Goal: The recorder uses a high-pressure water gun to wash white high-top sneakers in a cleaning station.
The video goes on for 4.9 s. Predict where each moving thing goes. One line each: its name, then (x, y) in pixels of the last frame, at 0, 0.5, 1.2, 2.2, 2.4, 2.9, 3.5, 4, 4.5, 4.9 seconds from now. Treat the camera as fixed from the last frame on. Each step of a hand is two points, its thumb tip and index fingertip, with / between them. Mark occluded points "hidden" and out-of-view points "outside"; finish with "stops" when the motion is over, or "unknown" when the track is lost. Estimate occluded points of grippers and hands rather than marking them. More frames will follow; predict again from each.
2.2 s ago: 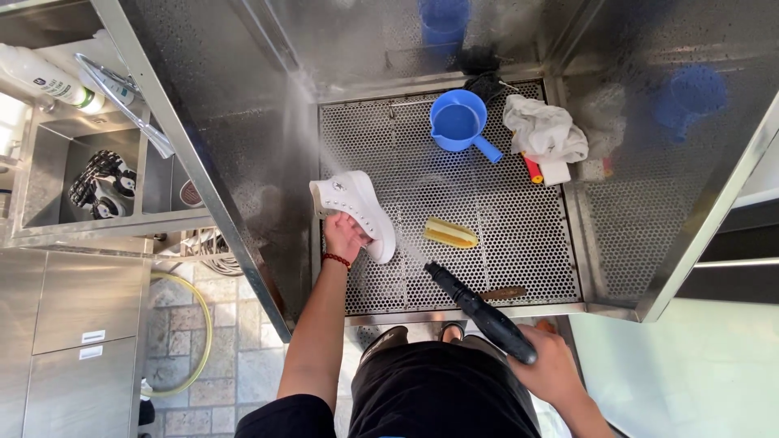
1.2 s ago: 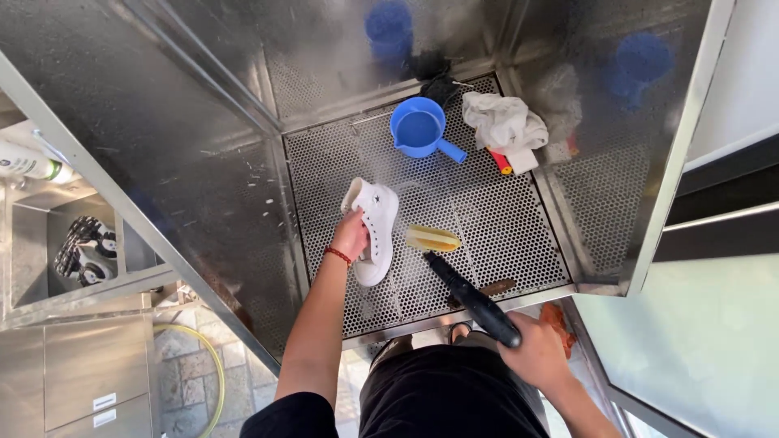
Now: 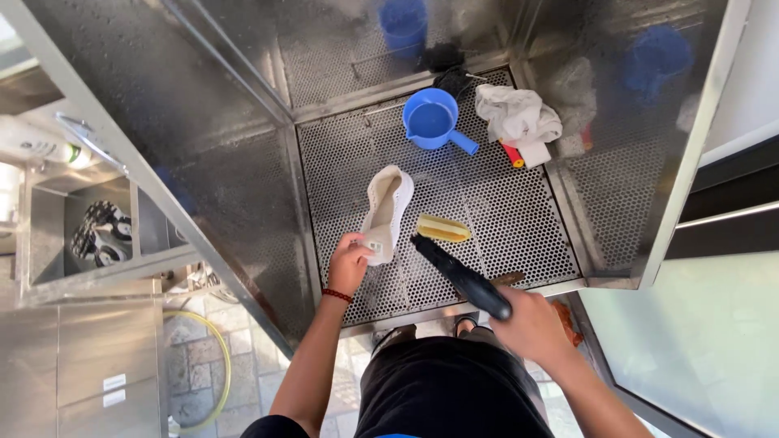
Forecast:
white high-top sneaker: (386, 214) (388, 207) (384, 210) (363, 213) (373, 213) (360, 217) (365, 216) (354, 211) (348, 213) (340, 214)
black high-pressure water gun: (465, 279) (432, 288) (451, 299) (421, 228) (413, 233) (411, 234) (413, 238) (395, 244) (401, 235) (374, 248)
left hand: (365, 253)/(371, 252) (373, 242)/(371, 232) (362, 234)/(365, 222) (347, 228)/(334, 208) (342, 224)/(349, 214) (324, 219)/(322, 209) (335, 215)/(330, 210) (322, 213)/(317, 210) (309, 218)/(304, 211) (308, 222)/(303, 219)
right hand: (495, 314)/(492, 294) (462, 321)/(458, 307) (487, 339)/(488, 330) (439, 255)/(439, 256) (426, 263)/(421, 257) (429, 263)/(423, 257) (431, 266)/(425, 260) (408, 272)/(407, 267) (425, 266)/(419, 260) (395, 273)/(394, 261)

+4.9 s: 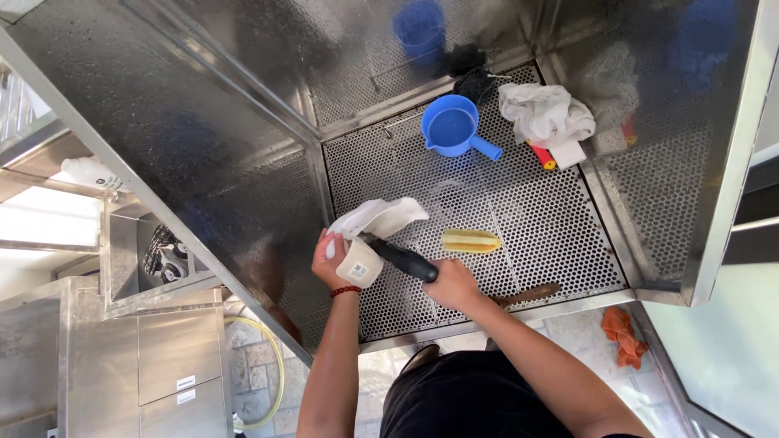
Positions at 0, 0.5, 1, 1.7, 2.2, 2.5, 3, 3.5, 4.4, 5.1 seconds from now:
white high-top sneaker: (371, 225) (371, 220) (362, 222) (368, 225) (367, 227) (356, 224) (349, 220) (342, 219) (350, 230) (354, 234)
black high-pressure water gun: (404, 259) (398, 255) (395, 258) (397, 261) (393, 260) (392, 260) (387, 257) (386, 258) (387, 253) (393, 242)
left hand: (341, 234)/(337, 232) (341, 235)/(336, 232) (338, 238)/(321, 230) (343, 243)/(334, 234) (353, 242)/(363, 232) (347, 242)/(336, 227) (347, 239)/(326, 224) (343, 239)/(318, 226) (352, 249)/(331, 238) (356, 253)/(336, 241)
right hand: (427, 284)/(425, 272) (423, 279)/(425, 274) (422, 283)/(423, 272) (426, 280)/(423, 272) (419, 278)/(417, 271) (419, 278)/(415, 268) (411, 274)/(409, 265) (413, 276)/(409, 267) (410, 274)/(411, 265) (413, 263)/(415, 258)

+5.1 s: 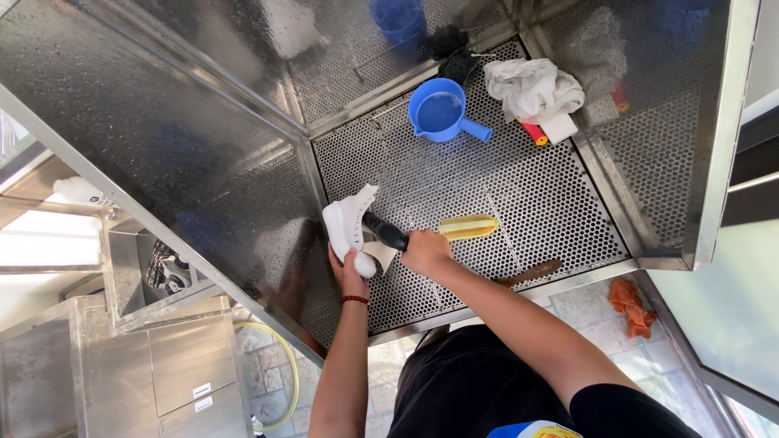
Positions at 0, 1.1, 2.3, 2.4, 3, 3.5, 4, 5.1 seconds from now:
white high-top sneaker: (349, 229) (352, 227) (350, 161) (347, 170) (349, 202) (355, 204) (390, 222) (367, 215)
black high-pressure water gun: (388, 234) (400, 244) (444, 242) (444, 239) (444, 212) (449, 203) (422, 135) (420, 167)
left hand: (353, 248)/(332, 238) (368, 251)/(335, 238) (353, 213)/(336, 172) (347, 212)/(320, 171) (334, 235)/(342, 214) (331, 237)/(349, 218) (361, 261)/(378, 240) (334, 254)/(362, 234)
right hand: (410, 253)/(412, 248) (425, 267)/(424, 257) (467, 272)/(466, 265) (469, 273)/(468, 264) (456, 245)/(461, 230) (455, 244)/(471, 238) (433, 179)/(437, 172) (448, 205)/(451, 191)

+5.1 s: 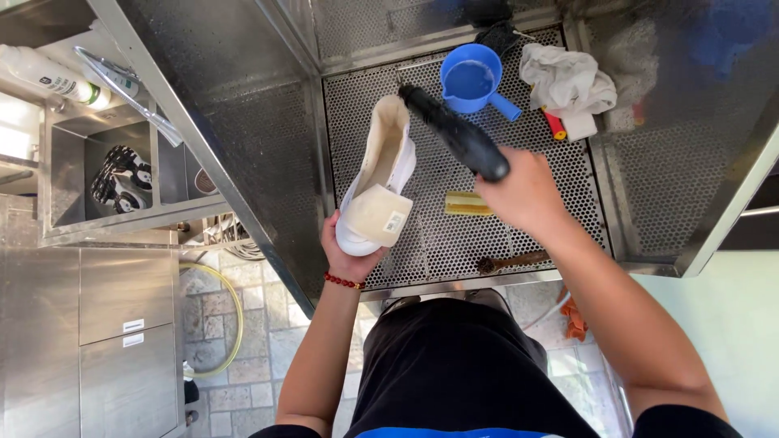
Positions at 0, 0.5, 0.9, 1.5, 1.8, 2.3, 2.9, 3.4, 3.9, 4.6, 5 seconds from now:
white high-top sneaker: (379, 176) (375, 175) (367, 183) (367, 186) (366, 187) (365, 188) (360, 162) (359, 163) stops
black high-pressure water gun: (459, 134) (427, 190) (410, 186) (405, 196) (409, 200) (425, 204) (428, 236) (427, 240) (438, 225) (446, 224) (448, 241)
left hand: (336, 210)/(369, 195) (345, 206)/(366, 192) (359, 205)/(349, 189) (370, 208)/(347, 197) (369, 211)/(347, 200) (361, 211)/(344, 194) (359, 178)/(336, 159) (352, 179)/(334, 164) (350, 183)/(335, 167) (349, 186)/(334, 169) (343, 183)/(331, 168)
right hand: (479, 178)/(483, 166) (454, 224)/(455, 217) (435, 210)/(433, 207) (425, 223)/(424, 216) (430, 224)/(429, 216) (445, 228)/(445, 226) (452, 267)/(453, 259) (458, 266)/(458, 260) (467, 254)/(467, 246) (479, 252)/(477, 245) (478, 273)/(479, 261)

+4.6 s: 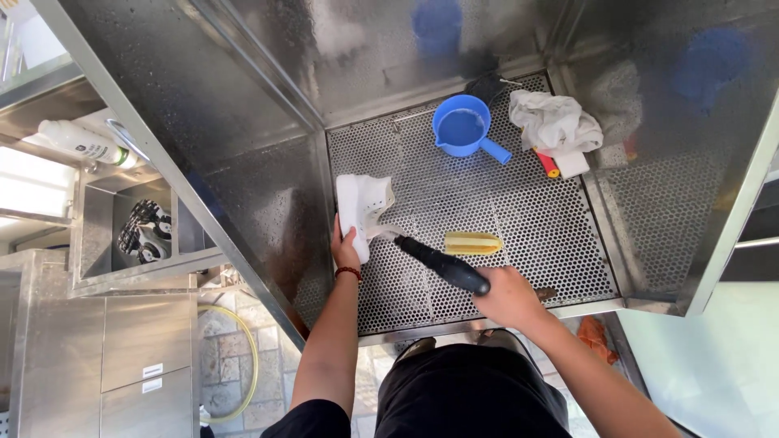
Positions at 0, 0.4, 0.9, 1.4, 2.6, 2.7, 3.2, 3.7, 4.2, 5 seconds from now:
white high-top sneaker: (362, 211) (360, 209) (360, 203) (352, 199) (366, 239) (366, 239) (370, 229) (381, 228) (381, 231) (384, 241)
black high-pressure water gun: (444, 265) (447, 282) (444, 304) (457, 298) (487, 290) (487, 293) (476, 302) (482, 314) (496, 324) (493, 311)
left hand: (353, 227)/(339, 211) (347, 224)/(336, 210) (347, 213)/(357, 210) (331, 211)/(349, 211) (371, 224)/(353, 229) (367, 217)/(360, 217) (355, 226)/(357, 214) (354, 214)/(371, 206) (347, 225)/(368, 214) (370, 226)/(351, 225)
right hand: (478, 292)/(477, 285) (478, 315)/(478, 302) (477, 334)/(480, 326) (487, 331)/(490, 320) (505, 329)/(507, 318) (507, 333)/(510, 322) (503, 345)/(500, 319) (510, 356)/(511, 339) (527, 369)/(528, 353) (519, 355)/(520, 336)

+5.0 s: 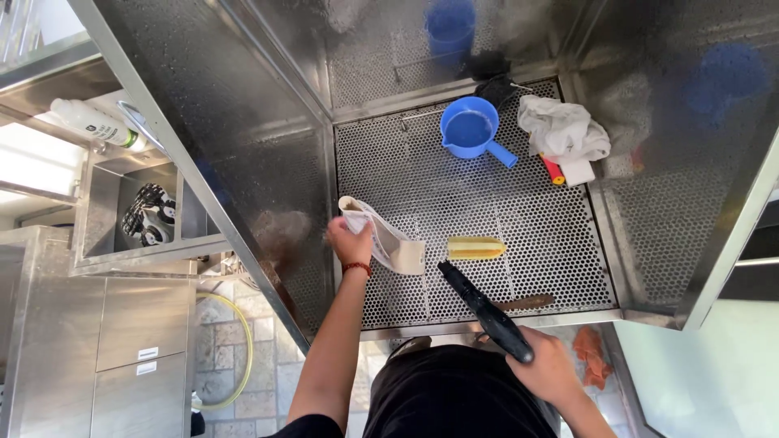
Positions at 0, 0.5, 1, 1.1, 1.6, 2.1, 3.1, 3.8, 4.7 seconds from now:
white high-top sneaker: (382, 237) (376, 232) (371, 232) (367, 223) (352, 184) (363, 194) (361, 201) (369, 193) (374, 198)
black high-pressure water gun: (487, 311) (461, 311) (436, 293) (439, 289) (453, 275) (415, 239) (425, 229) (433, 232) (431, 227)
left hand: (370, 221)/(351, 219) (350, 222)/(348, 224) (351, 226)/(353, 224) (349, 221)/(343, 218) (353, 195)/(348, 198) (375, 221)/(366, 228) (340, 200)/(337, 185) (353, 181)/(355, 176) (361, 189)/(357, 187)
right hand: (510, 357)/(512, 338) (486, 350)/(484, 328) (466, 323)/(465, 315) (470, 324)/(473, 314) (480, 313)/(483, 303) (447, 266)/(444, 257) (448, 262)/(445, 258) (450, 262)/(449, 255) (450, 252)/(451, 245)

